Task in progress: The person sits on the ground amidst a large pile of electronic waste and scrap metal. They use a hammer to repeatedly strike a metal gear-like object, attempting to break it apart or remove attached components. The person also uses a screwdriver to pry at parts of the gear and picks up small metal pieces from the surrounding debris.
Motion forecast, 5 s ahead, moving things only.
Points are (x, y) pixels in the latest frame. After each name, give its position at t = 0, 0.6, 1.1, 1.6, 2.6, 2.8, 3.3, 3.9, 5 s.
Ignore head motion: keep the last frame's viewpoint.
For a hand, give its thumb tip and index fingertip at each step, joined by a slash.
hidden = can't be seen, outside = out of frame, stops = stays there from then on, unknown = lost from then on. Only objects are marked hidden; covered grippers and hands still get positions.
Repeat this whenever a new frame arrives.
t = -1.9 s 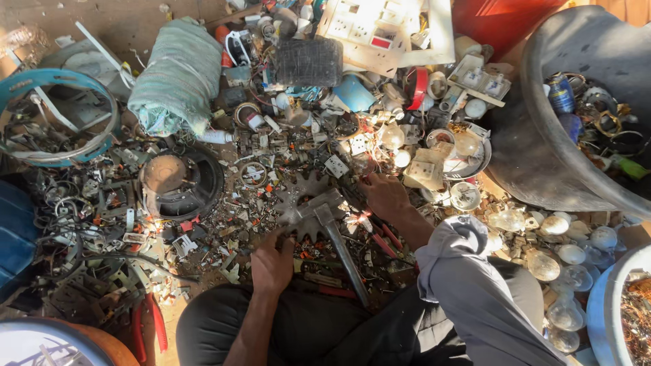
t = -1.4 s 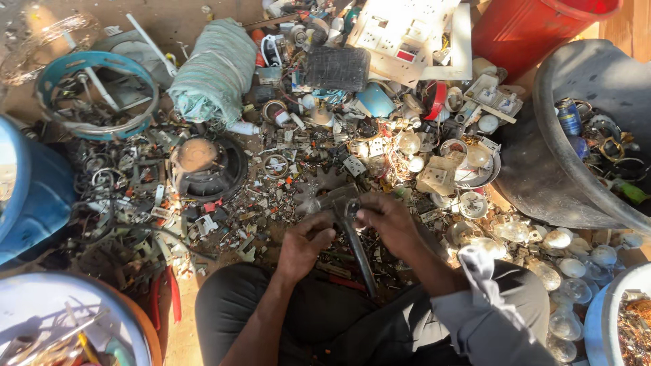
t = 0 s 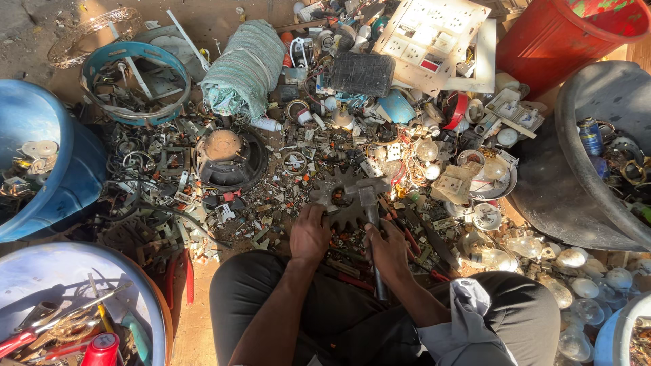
metal hammer with dark handle: (373, 224) (365, 218) (349, 214) (349, 211) (365, 205) (370, 210) (376, 218) (399, 215) (415, 213)
left hand: (326, 216)/(323, 209) (324, 215)/(317, 203) (326, 216)/(319, 203) (324, 214)/(318, 203) (323, 211)/(316, 202) (319, 210)/(316, 205) (298, 210)/(299, 202) (311, 229)/(305, 223) (223, 207)/(204, 205)
right hand: (368, 227)/(368, 221) (360, 235)/(373, 211) (355, 236)/(365, 211) (358, 233)/(366, 208) (363, 230)/(371, 207) (368, 227)/(373, 212) (370, 230)/(383, 215) (401, 217)/(405, 205) (347, 249)/(346, 240)

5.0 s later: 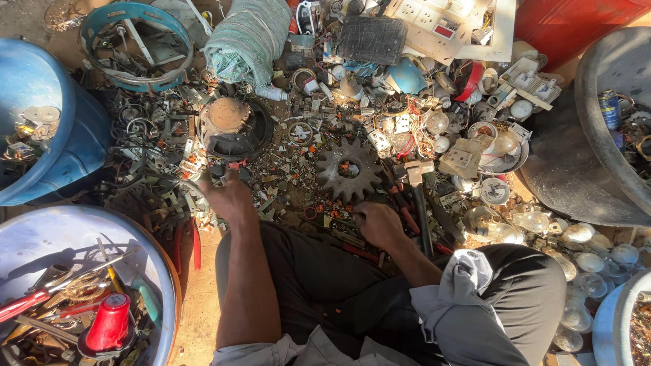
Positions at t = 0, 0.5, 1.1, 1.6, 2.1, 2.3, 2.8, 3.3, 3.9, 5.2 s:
heavy metal gear: (349, 170) (349, 170) (349, 170) (354, 155) (348, 134) (343, 135) (361, 118) (370, 95) (361, 77) (361, 77)
left hand: (231, 171)/(212, 168) (331, 195)/(320, 174) (324, 172)/(313, 167) (309, 156)/(305, 159) (305, 154)/(304, 158) (307, 153)/(306, 157) (316, 158)/(316, 162) (320, 157)/(318, 165) (295, 149)/(297, 149) (306, 149)/(313, 155)
right hand: (355, 218)/(354, 209) (412, 236)/(411, 232) (368, 201)/(374, 185) (329, 190)/(342, 167) (345, 144)/(347, 124) (343, 143)/(344, 123) (360, 103)/(363, 100) (389, 51)/(398, 67) (313, 197)/(319, 174) (350, 147)/(349, 141)

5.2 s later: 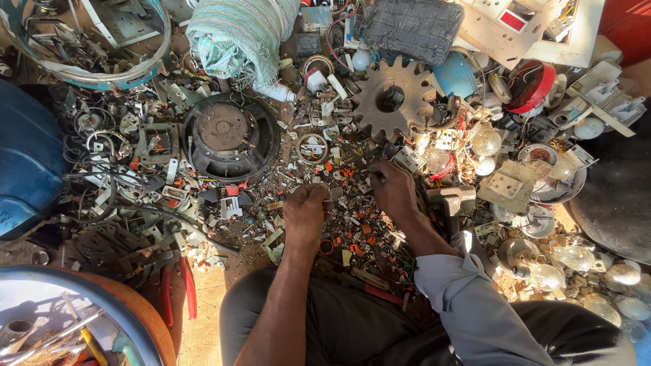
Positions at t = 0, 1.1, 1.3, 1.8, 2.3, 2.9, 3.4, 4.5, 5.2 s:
left hand: (322, 188)/(329, 192) (305, 179)/(309, 195) (298, 178)/(305, 193) (303, 180)/(309, 193) (307, 178)/(311, 195) (308, 181)/(314, 198) (320, 185)/(322, 202) (271, 177)/(286, 192) (284, 179)/(297, 188)
right hand: (371, 176)/(369, 169) (344, 243)/(336, 219) (353, 235)/(349, 218) (363, 207)/(362, 204) (354, 215)/(354, 203) (361, 208)/(357, 204) (360, 209)/(357, 203) (378, 202)/(376, 175) (393, 212)/(384, 204)

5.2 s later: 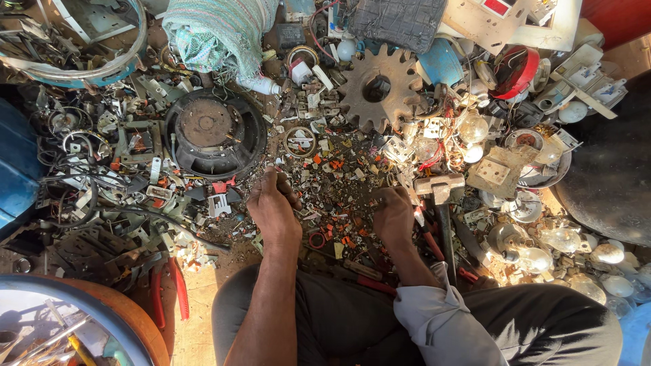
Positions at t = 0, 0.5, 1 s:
left hand: (268, 171)/(282, 180) (264, 171)/(277, 183) (228, 173)/(247, 185)
right hand: (382, 201)/(372, 193) (312, 240)/(296, 221) (326, 194)/(325, 162)

